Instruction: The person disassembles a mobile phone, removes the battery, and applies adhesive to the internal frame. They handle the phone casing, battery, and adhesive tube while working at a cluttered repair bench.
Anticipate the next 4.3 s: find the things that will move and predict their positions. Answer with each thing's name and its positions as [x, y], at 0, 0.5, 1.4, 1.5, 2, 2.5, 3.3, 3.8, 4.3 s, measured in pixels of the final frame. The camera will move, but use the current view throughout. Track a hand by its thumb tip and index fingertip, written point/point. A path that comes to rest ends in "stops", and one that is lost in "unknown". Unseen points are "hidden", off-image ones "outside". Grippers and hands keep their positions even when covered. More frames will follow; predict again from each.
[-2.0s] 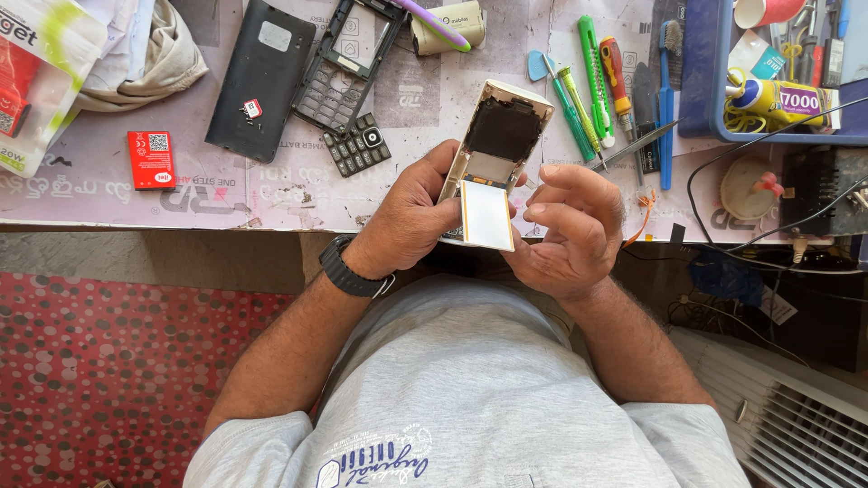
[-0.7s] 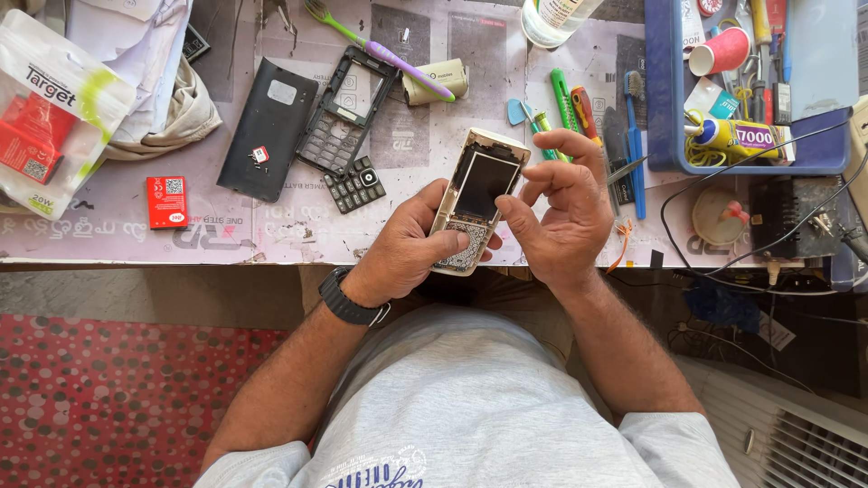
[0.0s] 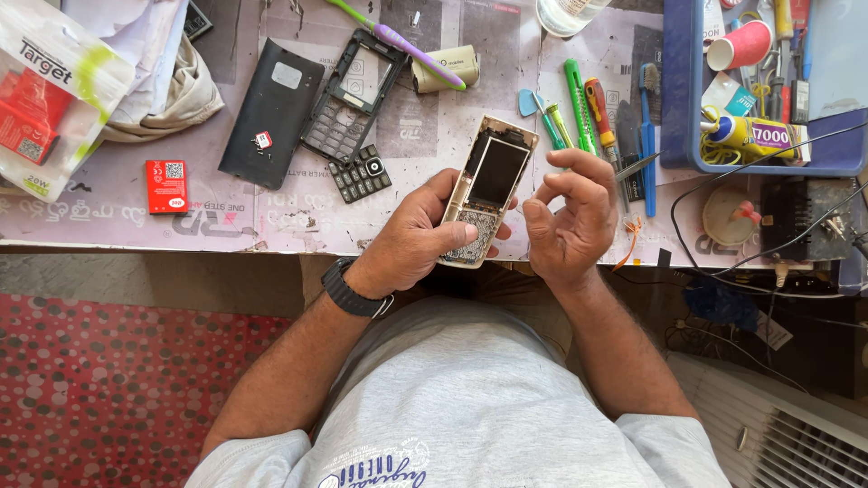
left hand: [474, 230]/[492, 190] [479, 232]/[491, 193] [464, 232]/[488, 188] [464, 220]/[488, 183] [455, 183]/[486, 174] [448, 173]/[481, 169] [444, 166]/[486, 170] [439, 163]/[491, 169] [445, 168]/[495, 173]
right hand: [531, 204]/[553, 176] [508, 194]/[530, 157] [505, 195]/[526, 162] [502, 192]/[523, 159] [498, 190]/[516, 157] [502, 179]/[514, 150] [520, 179]/[531, 156] [540, 197]/[541, 182] [537, 193]/[538, 184]

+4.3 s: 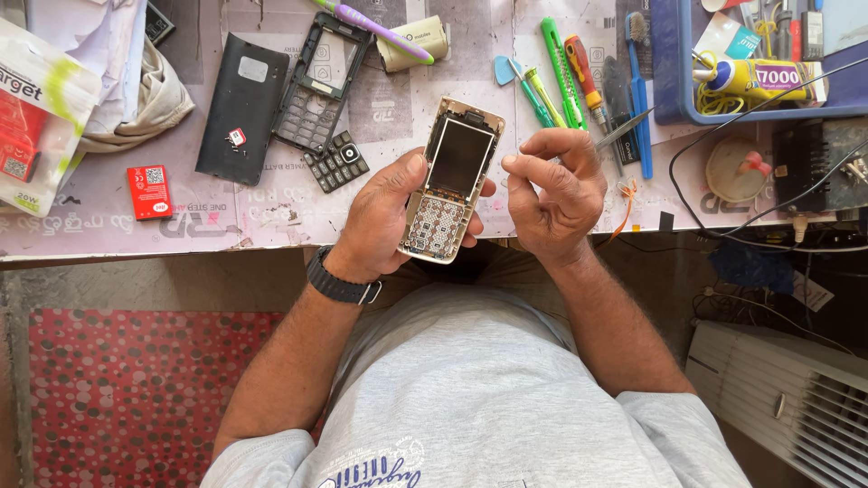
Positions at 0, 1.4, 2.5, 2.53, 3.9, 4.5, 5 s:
opened cream keypad phone with loose screen: [452, 180] [508, 223] [506, 184] [505, 183] [515, 185] [514, 191] [528, 195]
left hand: [411, 153]/[468, 153] [491, 244]/[502, 202] [469, 233]/[491, 204] [467, 232]/[489, 205] [457, 261]/[489, 238] [449, 264]/[478, 251] [468, 284]/[496, 255]
right hand: [514, 169]/[510, 160] [507, 223]/[533, 190] [550, 154]/[533, 111] [549, 155]/[533, 111] [556, 157]/[543, 121] [555, 170]/[546, 122] [572, 173]/[545, 115]

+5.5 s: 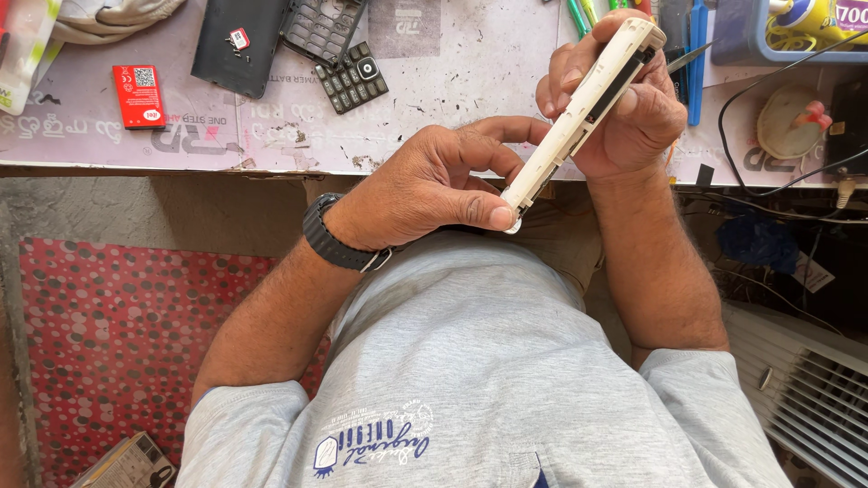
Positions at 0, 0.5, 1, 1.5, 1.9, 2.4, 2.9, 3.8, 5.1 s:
opened cream keypad phone with loose screen: [582, 122] [587, 120] [604, 112] [625, 99] [733, 170] [756, 180] [606, 134] [541, 110] [542, 98]
left hand: [508, 228]/[527, 200] [515, 228]/[534, 201] [520, 218]/[549, 190] [545, 210]/[554, 112] [677, 333]/[628, 164] [693, 342]/[646, 167] [549, 236]/[577, 156] [524, 196]/[545, 133] [503, 186]/[551, 142]
right hand: [626, 102]/[603, 36] [628, 100]/[607, 22] [649, 90]/[626, 10] [665, 87]/outside [811, 122]/[763, 31] [829, 136]/[758, 36] [674, 96]/[628, 23] [579, 39]/[537, 16] [589, 43]/[558, 2]

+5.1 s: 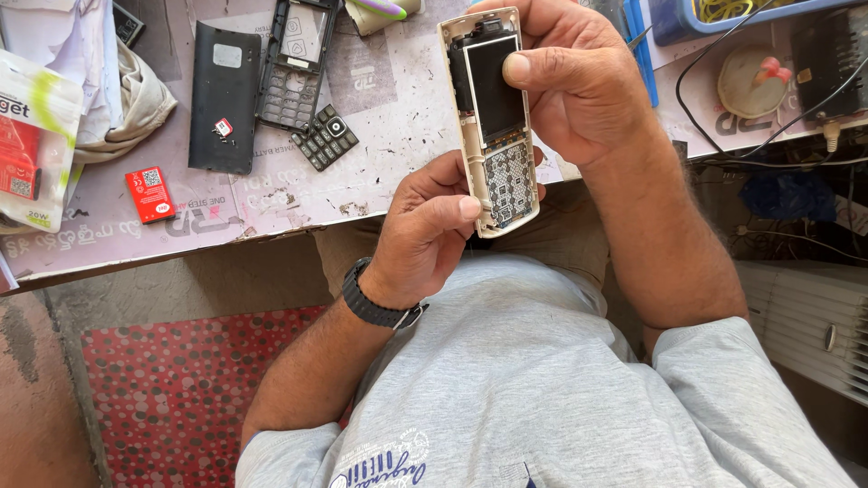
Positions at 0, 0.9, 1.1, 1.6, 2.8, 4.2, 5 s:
opened cream keypad phone with loose screen: [491, 122] [488, 125] [496, 117] [508, 112] [501, 123] [455, 120] [440, 94]
left hand: [471, 208]/[512, 158] [470, 175]/[479, 121] [475, 177]/[486, 128] [499, 193]/[507, 141] [489, 188]/[486, 138] [451, 117]/[442, 61] [439, 100]/[420, 37]
right hand: [520, 66]/[486, 36] [511, 69]/[498, 50] [521, 58]/[499, 48] [540, 58]/[500, 30] [530, 68]/[506, 47] [474, 72]/[467, 31] [471, 180]/[456, 67]

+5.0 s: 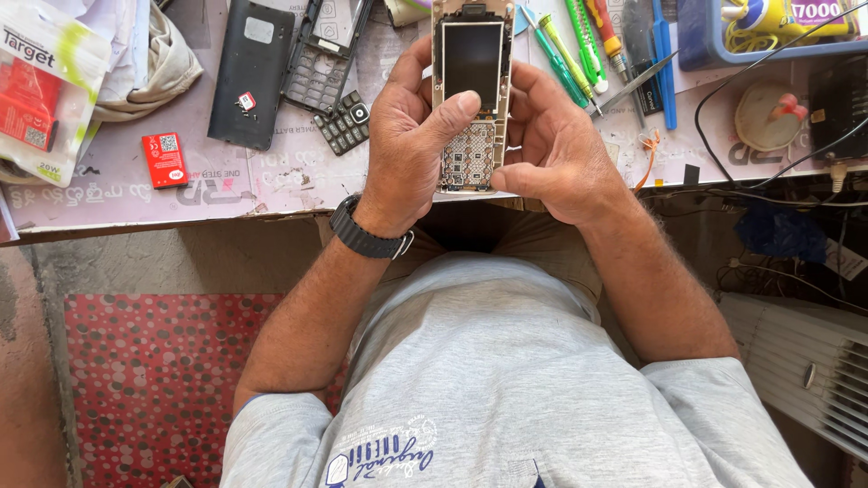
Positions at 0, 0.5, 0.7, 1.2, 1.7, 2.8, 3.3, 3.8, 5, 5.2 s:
opened cream keypad phone with loose screen: [471, 92] [480, 105] [484, 102] [493, 109] [496, 110] [509, 160] [512, 174] [509, 175] [508, 146] [507, 145]
left hand: [471, 97]/[457, 35] [483, 129]/[474, 43] [486, 144]/[478, 46] [485, 150]/[476, 58] [489, 149]/[485, 66] [497, 204]/[504, 131] [504, 211]/[515, 144] [499, 205]/[514, 143] [502, 178]/[512, 119] [499, 179]/[507, 116]
right hand: [493, 180]/[489, 68] [514, 150]/[501, 87] [513, 145]/[516, 68] [509, 131]/[542, 47] [513, 133]/[563, 101] [576, 150]/[603, 83] [564, 133]/[559, 97] [573, 143]/[552, 96] [546, 147]/[543, 61] [548, 143]/[539, 62]

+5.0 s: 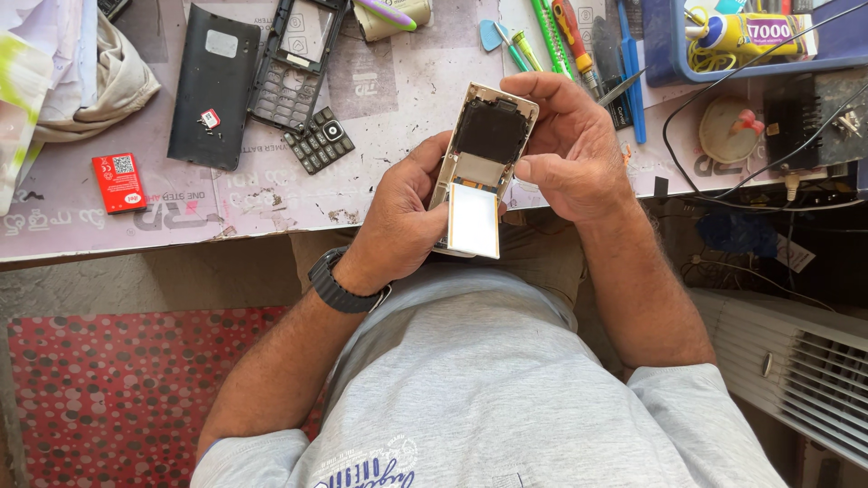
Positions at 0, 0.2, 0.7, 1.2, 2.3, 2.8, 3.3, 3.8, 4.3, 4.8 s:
opened cream keypad phone with loose screen: [481, 168] [480, 167] [487, 165] [488, 161] [480, 159] [476, 161] [478, 164] [468, 154] [456, 115] [459, 108]
left hand: [477, 200]/[484, 141] [474, 201]/[479, 137] [482, 198]/[489, 132] [478, 193]/[484, 128] [476, 185]/[483, 132] [476, 191]/[483, 132] [477, 197]/[486, 136] [469, 180]/[474, 125] [463, 142]/[419, 64] [476, 153]/[429, 57]
right hand: [519, 170]/[513, 85] [521, 166]/[509, 86] [525, 149]/[512, 83] [530, 156]/[540, 81] [482, 226]/[488, 199] [495, 161]/[513, 129] [509, 140]/[530, 87] [508, 94]/[494, 63] [492, 59]/[481, 37] [495, 65]/[484, 44]

